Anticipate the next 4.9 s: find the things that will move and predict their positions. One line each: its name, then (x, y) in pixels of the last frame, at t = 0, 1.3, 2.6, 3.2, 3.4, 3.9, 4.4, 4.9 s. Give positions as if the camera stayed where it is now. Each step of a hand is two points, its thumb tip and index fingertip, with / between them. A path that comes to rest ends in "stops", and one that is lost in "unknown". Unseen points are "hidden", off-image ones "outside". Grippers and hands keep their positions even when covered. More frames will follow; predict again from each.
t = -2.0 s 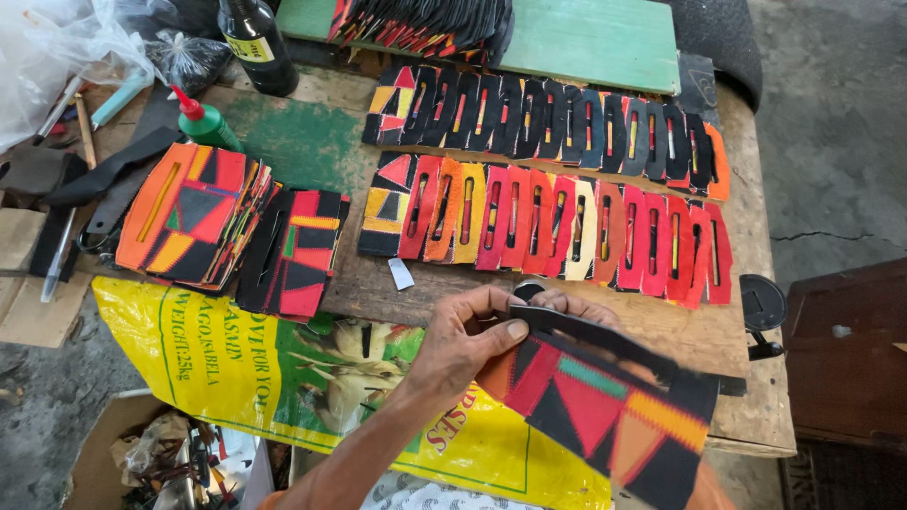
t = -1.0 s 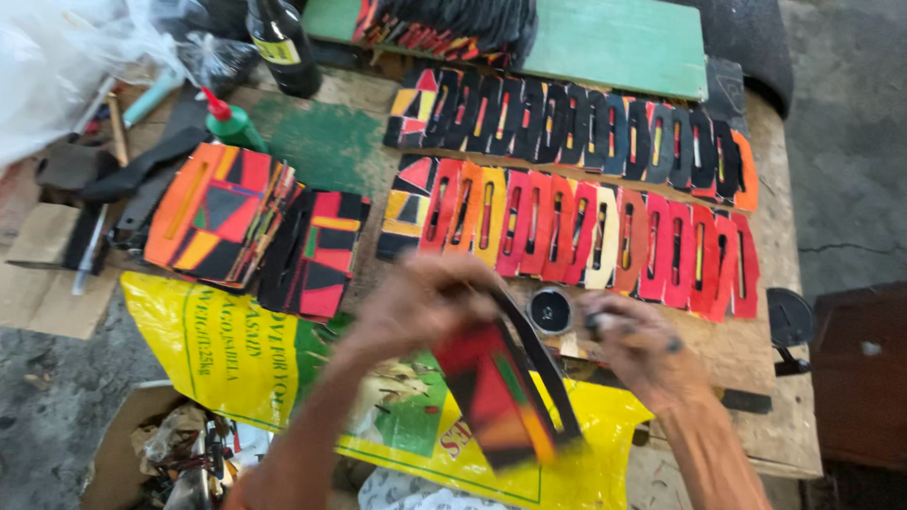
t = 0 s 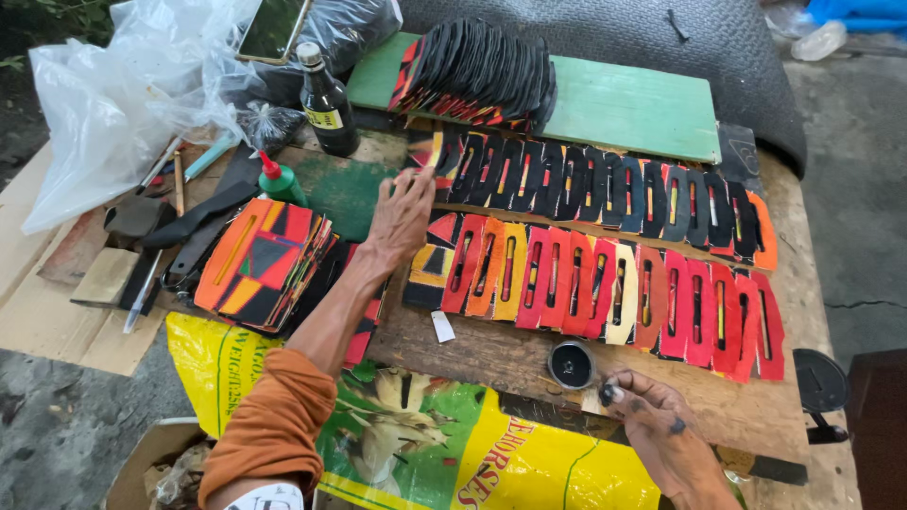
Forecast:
patchwork leather panel with black slotted handle: (434, 159) (412, 168) stops
patchwork leather panel with black slotted handle and yellow stripe: (354, 305) (342, 320) (454, 424) (540, 415) (539, 413) (543, 417) (541, 411) (535, 397)
left hand: (416, 211)/(429, 173) (351, 278)/(371, 238) (431, 448)/(444, 410) (536, 438)/(539, 384) (535, 438)/(539, 382) (535, 442)/(542, 385) (533, 434)/(539, 376) (533, 421)/(536, 364)
right hand: (619, 395)/(613, 382) (580, 370)/(575, 356) (573, 366)/(567, 356) (584, 384)/(576, 366) (587, 384)/(572, 362) (592, 384)/(578, 359) (590, 391)/(575, 369) (582, 398)/(569, 379)

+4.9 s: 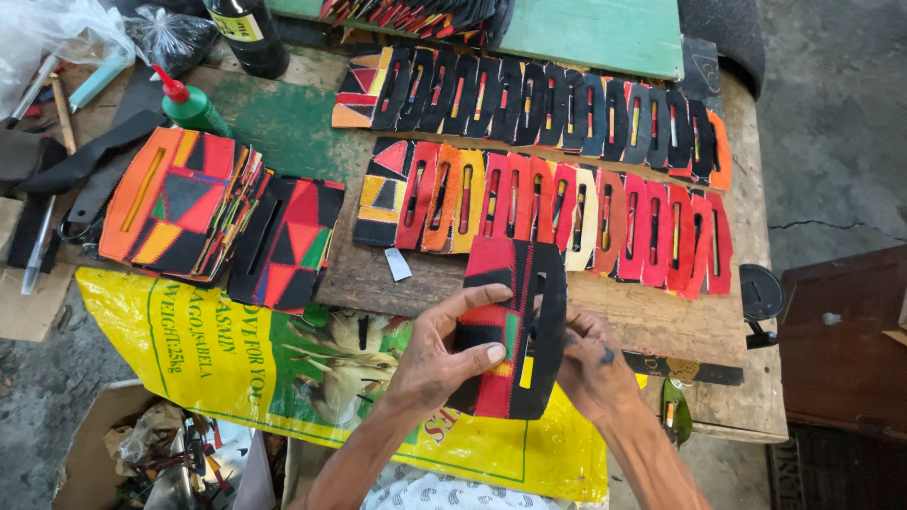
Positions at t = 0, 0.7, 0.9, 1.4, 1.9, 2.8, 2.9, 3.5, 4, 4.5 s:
patchwork leather panel with black slotted handle and yellow stripe: (509, 329) (520, 301) (515, 289) (521, 285) (528, 281) (497, 260) (499, 263) (438, 253) (418, 285) (382, 318)
left hand: (505, 354)/(508, 297) (514, 356)/(510, 287) (511, 346)/(505, 274) (510, 343)/(508, 273) (504, 347)/(512, 271) (463, 338)/(468, 280) (455, 338)/(461, 279) (379, 323)/(364, 293) (321, 373)/(327, 287) (298, 393)/(289, 330)
right hand: (552, 330)/(539, 313) (561, 315)/(549, 301) (548, 343)/(532, 318) (552, 344)/(543, 324) (556, 347)/(552, 311) (522, 335)/(516, 308) (525, 329)/(514, 302) (460, 313)/(451, 286) (404, 330)/(405, 303) (381, 345)/(384, 303)

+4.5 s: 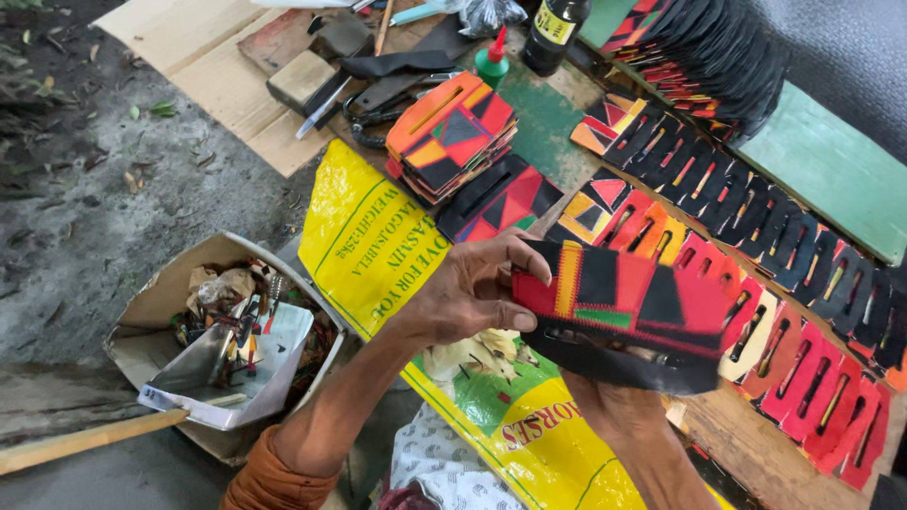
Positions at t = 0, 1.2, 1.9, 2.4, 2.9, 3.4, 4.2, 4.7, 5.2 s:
patchwork leather panel with black slotted handle and yellow stripe: (618, 312) (622, 367) (621, 385) (632, 387) (628, 391) (624, 396) (632, 391) (638, 385) (653, 383)
left hand: (531, 331)/(549, 280) (524, 340)/(559, 291) (554, 327)/(572, 301) (562, 334)/(577, 302) (582, 366)/(595, 311) (589, 364)/(606, 308) (601, 358)/(619, 307) (608, 352)/(618, 316) (616, 377)/(632, 314)
right hand: (594, 333)/(592, 302) (607, 350)/(601, 325) (609, 358)/(599, 339) (624, 368)/(611, 353) (633, 363)/(619, 350) (638, 352)/(627, 341) (645, 350)/(631, 343) (639, 355)/(625, 342) (627, 363)/(624, 343)

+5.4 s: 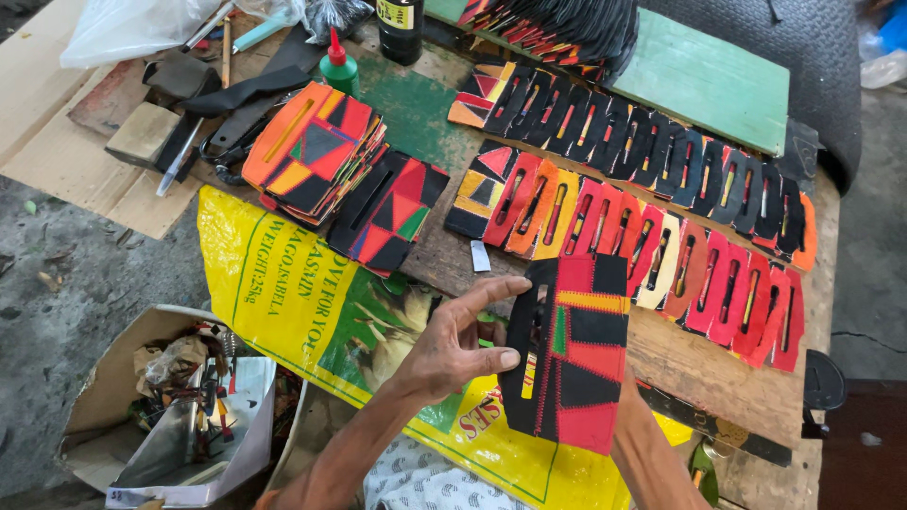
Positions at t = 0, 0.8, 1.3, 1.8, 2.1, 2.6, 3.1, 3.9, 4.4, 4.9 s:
patchwork leather panel with black slotted handle and yellow stripe: (567, 351) (586, 337) (610, 332) (618, 327) (622, 322) (630, 317) (646, 337) (655, 357) (632, 413) (600, 430)
left hand: (516, 365)/(526, 291) (533, 344)/(540, 288) (549, 367)/(560, 278) (554, 359)/(559, 289) (556, 370)/(566, 284) (555, 370)/(567, 279) (558, 377)/(586, 286) (549, 333)/(556, 269) (555, 333)/(555, 329) (561, 337)/(561, 331)
right hand: (554, 330)/(548, 305) (587, 325)/(571, 319) (598, 329)/(580, 320) (566, 349)/(567, 329) (581, 343)/(574, 325) (568, 356)/(568, 324) (614, 323)/(604, 316) (600, 322)/(581, 317) (592, 317)/(572, 313) (584, 347)/(571, 327)

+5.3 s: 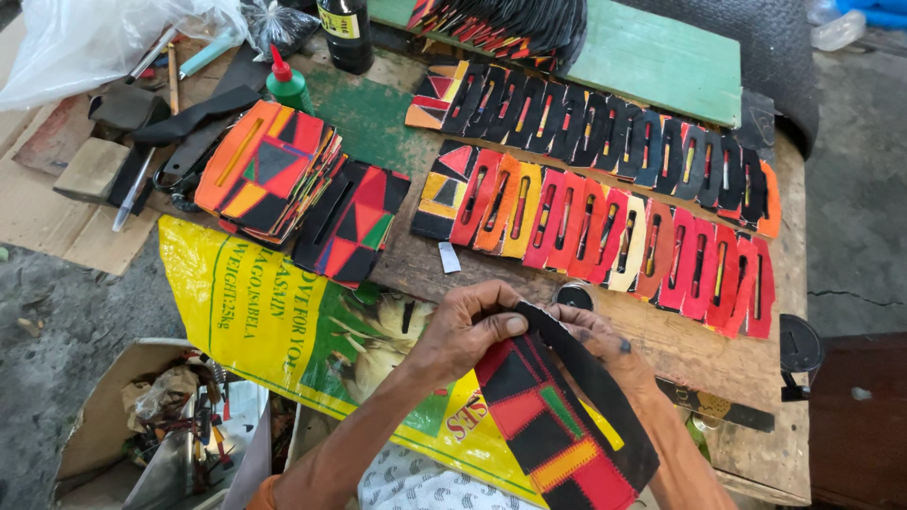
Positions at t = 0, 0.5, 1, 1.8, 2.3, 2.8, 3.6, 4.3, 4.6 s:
patchwork leather panel with black slotted handle and yellow stripe: (564, 414) (495, 243) (448, 39) (442, 87) (434, 89) stops
patchwork leather panel with black slotted handle and red triangles: (351, 222) (351, 222) (351, 222) (351, 222) (351, 222) (351, 225) (420, 249) (558, 340) (568, 345)
small ink-stained dauber: hidden (597, 316) (615, 336) (606, 343) (615, 320) hidden hidden hidden hidden
left hand: (523, 326)/(522, 319) (444, 207)/(445, 187) (423, 16)/(425, 23) (427, 115)/(440, 115) (402, 166)/(422, 131) (375, 202)/(405, 165) (401, 227)/(398, 204) (546, 360)/(550, 311) (569, 367)/(570, 312)
right hand: (561, 328)/(539, 313) (614, 323)/(604, 308) (626, 342)/(626, 331) (616, 348)/(612, 334) (623, 327)/(624, 321) (579, 294)/(571, 285) (585, 296)/(576, 289) (600, 314)/(598, 307) (618, 325)/(603, 309)

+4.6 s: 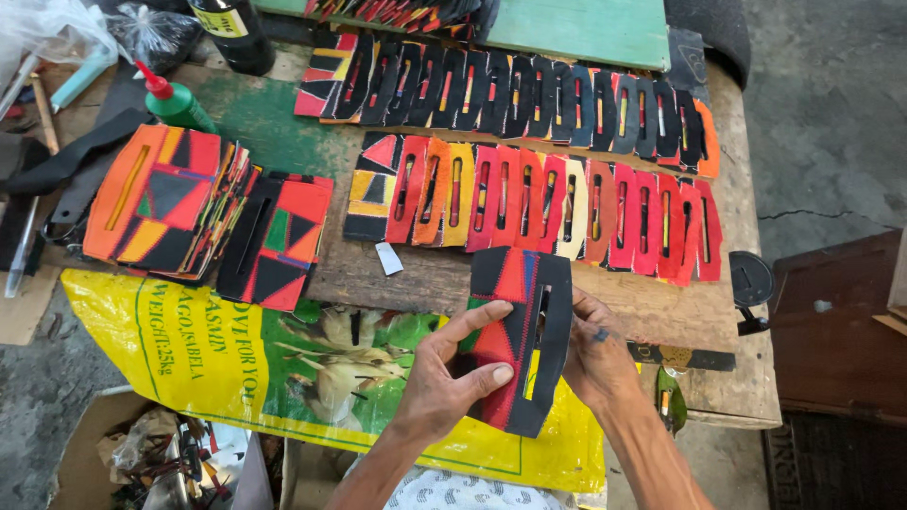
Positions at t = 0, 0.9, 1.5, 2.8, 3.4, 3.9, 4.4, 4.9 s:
patchwork leather panel with black slotted handle and red triangles: (514, 340) (551, 343) (575, 327) (591, 306) (585, 294) (587, 285) (597, 280) (620, 272)
left hand: (511, 371)/(507, 310) (536, 385)/(535, 316) (559, 374)/(555, 301) (571, 355)/(569, 279) (565, 345)/(560, 265) (568, 335)/(562, 255) (559, 343)/(563, 249) (563, 334)/(560, 277)
right hand: (561, 312)/(547, 295) (582, 314)/(567, 297) (592, 328)/(587, 312) (605, 322)/(594, 313) (596, 330)/(584, 318) (589, 344)/(576, 322) (596, 345)/(584, 323) (613, 331)/(602, 312)

